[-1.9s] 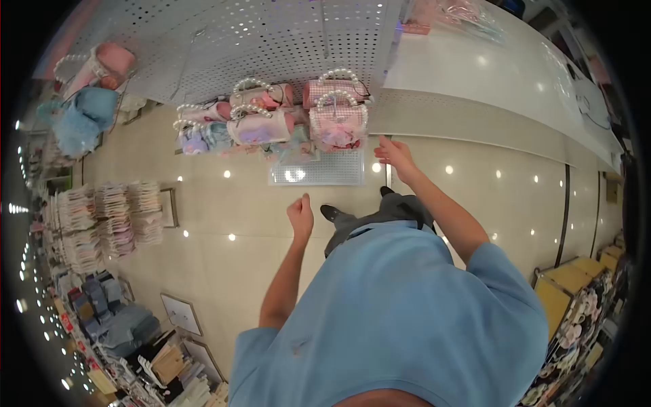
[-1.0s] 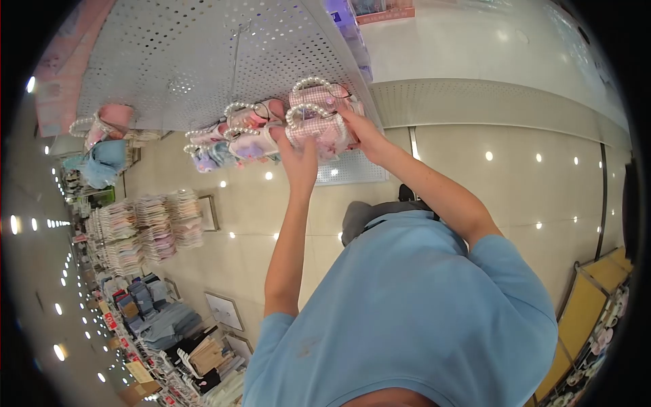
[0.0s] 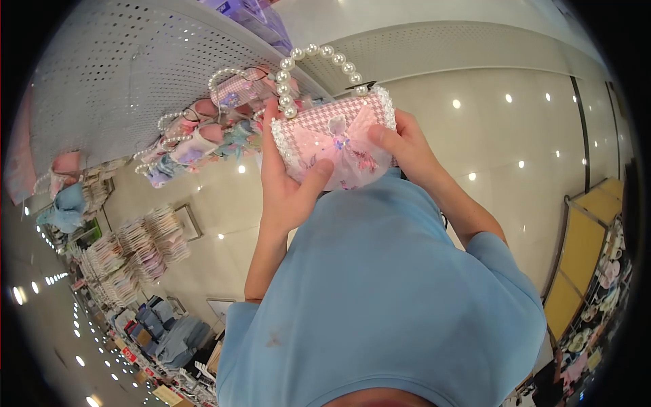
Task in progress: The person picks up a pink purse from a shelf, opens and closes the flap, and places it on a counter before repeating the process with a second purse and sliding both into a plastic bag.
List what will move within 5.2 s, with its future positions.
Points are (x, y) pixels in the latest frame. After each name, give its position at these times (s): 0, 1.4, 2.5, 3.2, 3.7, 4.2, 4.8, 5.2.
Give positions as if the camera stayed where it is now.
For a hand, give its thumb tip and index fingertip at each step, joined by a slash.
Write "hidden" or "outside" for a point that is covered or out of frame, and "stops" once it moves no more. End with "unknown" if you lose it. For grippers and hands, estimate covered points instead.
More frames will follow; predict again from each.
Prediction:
pink houndstooth purse with tulle bow: (335, 140) (363, 179) (359, 175) (362, 179) (376, 168) (368, 134) (373, 121) (371, 122)
left hand: (323, 158)/(275, 104) (317, 184)/(310, 140) (317, 199)/(294, 135) (331, 189)/(307, 141) (365, 198)/(320, 130) (336, 152)/(317, 129) (333, 171)/(316, 119) (331, 171)/(312, 121)
right hand: (367, 131)/(353, 117) (401, 182)/(386, 152) (408, 172)/(390, 114) (376, 192)/(381, 135) (398, 120)/(382, 119) (382, 120)/(392, 116) (431, 75)/(396, 76) (416, 87)/(386, 84)

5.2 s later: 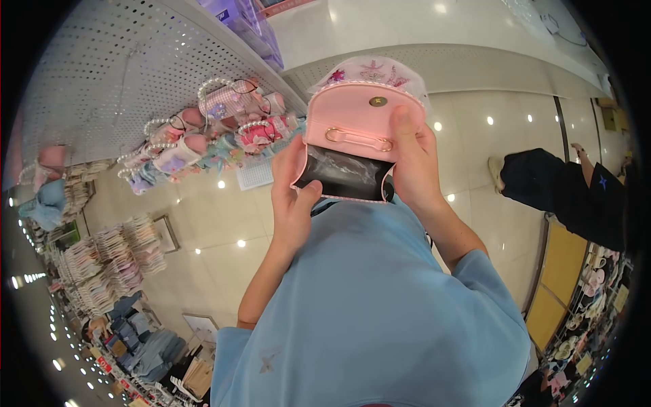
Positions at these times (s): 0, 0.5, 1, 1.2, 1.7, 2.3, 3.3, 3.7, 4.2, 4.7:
pink houndstooth purse with tulle bow: (356, 140) (361, 140) (362, 140) (355, 141) (298, 157) (248, 194) (248, 188) (245, 238) (239, 247) (255, 242)
left hand: (315, 187)/(299, 137) (314, 184)/(306, 148) (318, 184)/(326, 156) (317, 185)/(323, 159) (266, 199)/(279, 174) (228, 220)/(216, 175) (232, 215)/(225, 173) (232, 231)/(203, 187) (235, 241)/(204, 216) (238, 233)/(219, 196)
right hand: (404, 106)/(374, 102) (405, 112)/(380, 109) (402, 119)/(377, 116) (391, 117)/(370, 115) (326, 135)/(315, 127) (265, 191)/(259, 170) (257, 179)/(256, 154) (238, 220)/(247, 203) (243, 245)/(253, 233) (250, 220)/(254, 212)

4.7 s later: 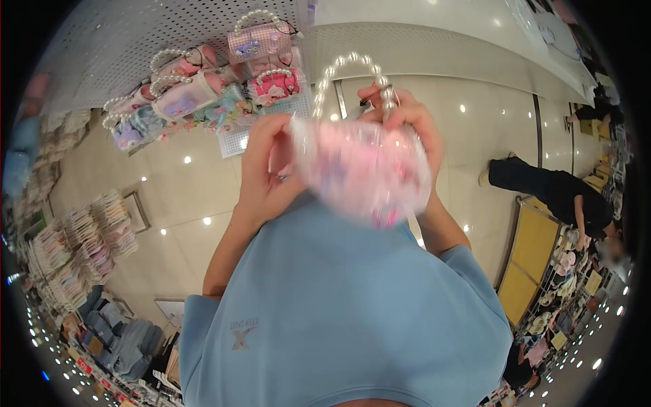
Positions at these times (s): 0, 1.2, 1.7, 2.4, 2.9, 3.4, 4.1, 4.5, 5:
pink houndstooth purse with tulle bow: (358, 168) (352, 144) (352, 140) (349, 135) (342, 134) (337, 137) (340, 146) (344, 148) (336, 151)
left hand: (313, 166)/(294, 118) (306, 150)/(313, 126) (331, 204)/(297, 101) (332, 197)/(301, 102) (329, 182)/(292, 92) (321, 167)/(285, 83) (327, 168)/(295, 96) (331, 174)/(301, 95) (309, 183)/(288, 118)
right hand: (374, 136)/(386, 126) (380, 111)/(371, 94) unknown

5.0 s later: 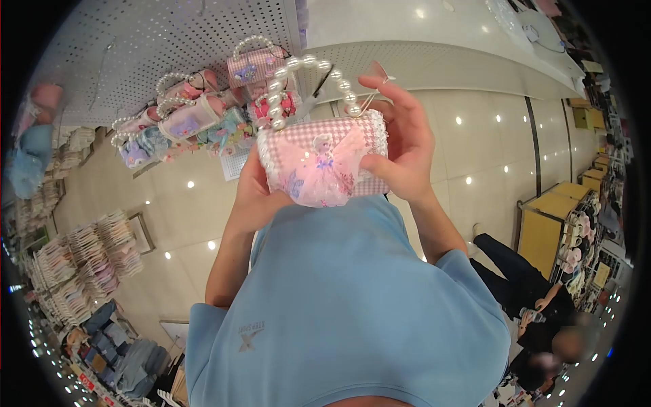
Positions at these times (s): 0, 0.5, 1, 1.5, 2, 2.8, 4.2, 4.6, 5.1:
pink houndstooth purse with tulle bow: (325, 160) (333, 175) (313, 168) (311, 173) (309, 195) (470, 177) (493, 29) outside outside
left hand: (304, 191)/(283, 135) (312, 215)/(293, 170) (287, 181)/(256, 143) (278, 201)/(235, 146) (293, 220)/(276, 164) (472, 188)/(482, 152) (497, 29)/(487, 9) outside outside
right hand: (359, 164)/(374, 87) (348, 183)/(341, 124) (336, 164)/(342, 113) (332, 167)/(334, 121) (326, 211)/(340, 161) (483, 192)/(499, 167) (504, 32)/(501, 27) outside outside

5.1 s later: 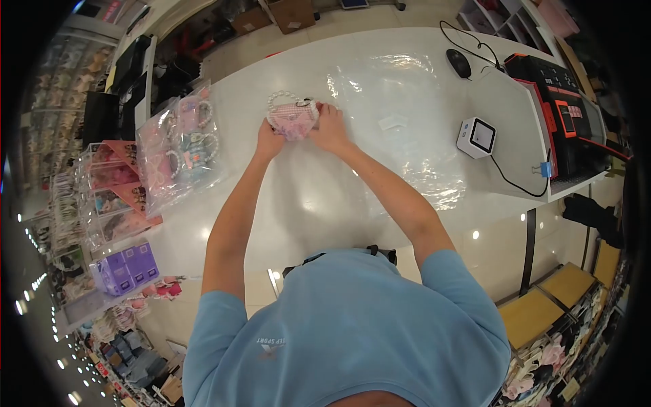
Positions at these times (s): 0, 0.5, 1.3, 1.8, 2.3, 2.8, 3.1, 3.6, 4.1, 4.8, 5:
pink houndstooth purse with purple cartoon character: (142, 291) (142, 291) (142, 291) (142, 291) (142, 291) (142, 291) (141, 292) (142, 296) (146, 321) (175, 339) (178, 342)
left hand: (286, 129)/(282, 115) (273, 161)/(266, 148) (315, 258)/(315, 247) (223, 370)/(222, 367) outside (144, 406)/(148, 406) (130, 394)/(132, 394) (155, 334)/(156, 334) (146, 332)/(130, 322) (163, 352)/(158, 338) (164, 358)/(154, 339)
right hand: (308, 130)/(320, 108) (311, 147)/(315, 118) (313, 248)/(316, 241) (272, 305)/(274, 295) (226, 318)/(227, 313) (141, 310)/(138, 303) (135, 303)/(132, 294) (134, 306)/(134, 304) (138, 331)/(136, 328) (164, 351)/(162, 342) (166, 351)/(167, 344)

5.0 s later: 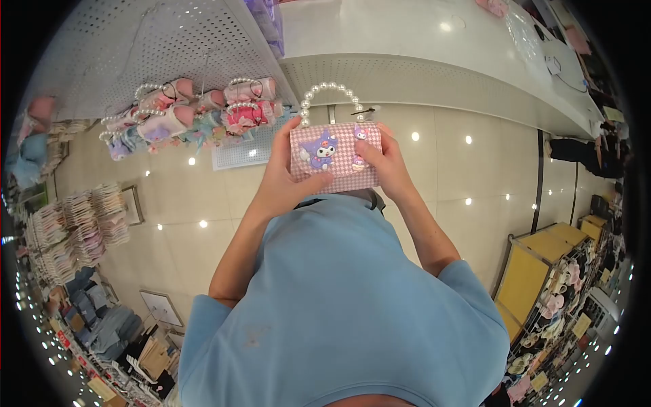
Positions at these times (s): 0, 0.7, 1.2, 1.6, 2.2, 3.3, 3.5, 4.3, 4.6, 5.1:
pink houndstooth purse with purple cartoon character: (336, 158) (240, 184) (219, 185) (222, 186) (226, 187) (237, 176) (229, 176) (219, 183) (224, 179) (228, 175)
left hand: (328, 176)/(301, 121) (207, 214)/(188, 157) (188, 215)/(165, 164) (192, 212)/(179, 167) (191, 206)/(181, 166) (193, 196)/(197, 166) (184, 209)/(183, 164) (178, 202)/(184, 168) (184, 199)/(190, 169) (186, 195)/(193, 169)
right hand: (356, 144)/(348, 132) (228, 176)/(230, 164) (202, 179)/(207, 170) (208, 181)/(213, 173) (214, 183)/(221, 176) (207, 173)/(215, 161) (203, 169)/(210, 159) (189, 181)/(198, 180) (192, 174)/(201, 174) (202, 163)/(209, 163)

